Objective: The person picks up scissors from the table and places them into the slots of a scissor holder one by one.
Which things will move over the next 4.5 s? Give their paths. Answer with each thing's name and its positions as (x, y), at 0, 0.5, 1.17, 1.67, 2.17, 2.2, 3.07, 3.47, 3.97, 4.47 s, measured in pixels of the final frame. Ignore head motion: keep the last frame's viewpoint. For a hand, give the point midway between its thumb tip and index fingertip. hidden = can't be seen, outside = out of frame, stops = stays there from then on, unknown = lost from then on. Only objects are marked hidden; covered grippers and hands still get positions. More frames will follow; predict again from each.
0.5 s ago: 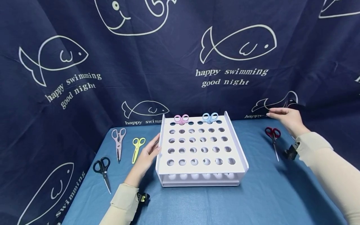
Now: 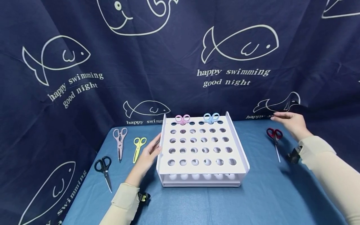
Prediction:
right hand: (275, 116) (279, 120) (279, 126) (279, 129) unknown

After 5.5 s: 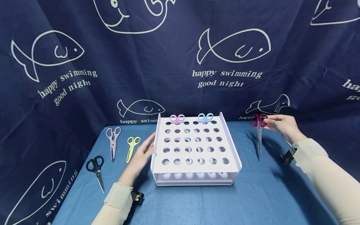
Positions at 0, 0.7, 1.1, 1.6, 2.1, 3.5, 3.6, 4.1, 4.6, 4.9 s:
red-handled scissors: (259, 127) (258, 124) (259, 122) (257, 117) (255, 113) (249, 97) (248, 95) (240, 91) (232, 89) (229, 90)
right hand: (268, 119) (268, 117) (270, 115) (269, 110) (268, 105) (263, 86) (263, 85) (255, 81) (246, 80) (243, 80)

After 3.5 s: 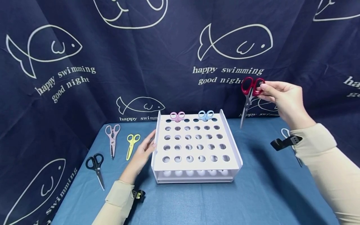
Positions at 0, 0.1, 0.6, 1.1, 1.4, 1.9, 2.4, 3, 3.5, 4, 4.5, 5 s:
red-handled scissors: (250, 94) (250, 93) (242, 88) (234, 87) (231, 87) (223, 88) (215, 91) (205, 93) (199, 96) (197, 98) (194, 101) (190, 105)
right hand: (265, 84) (265, 82) (257, 78) (248, 77) (244, 77) (236, 79) (228, 83) (217, 85) (210, 88) (208, 91) (204, 93) (200, 98)

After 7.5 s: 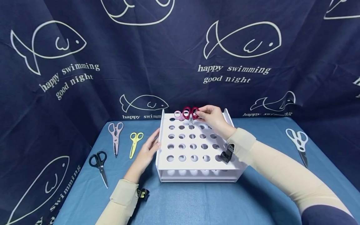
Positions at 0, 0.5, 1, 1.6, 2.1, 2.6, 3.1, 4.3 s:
right hand: (200, 112) (199, 115) (199, 114) (199, 111) (199, 110) (201, 108) (210, 98) (265, 100)

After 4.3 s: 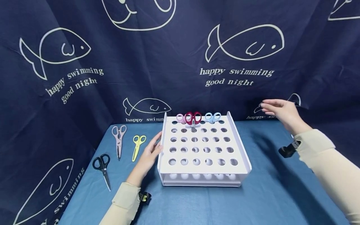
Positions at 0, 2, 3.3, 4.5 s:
right hand: (268, 103) (315, 128) (316, 140) (311, 139)

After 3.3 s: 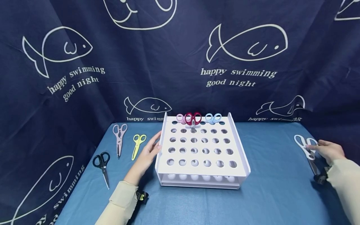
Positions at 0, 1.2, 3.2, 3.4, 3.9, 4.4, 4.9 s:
large white-handled scissors: (308, 150) (307, 148) (303, 144) (301, 142) (292, 131) (284, 122) (281, 110)
right hand: (320, 144) (315, 143) (314, 135) (314, 133) (306, 124) (301, 116) (301, 107)

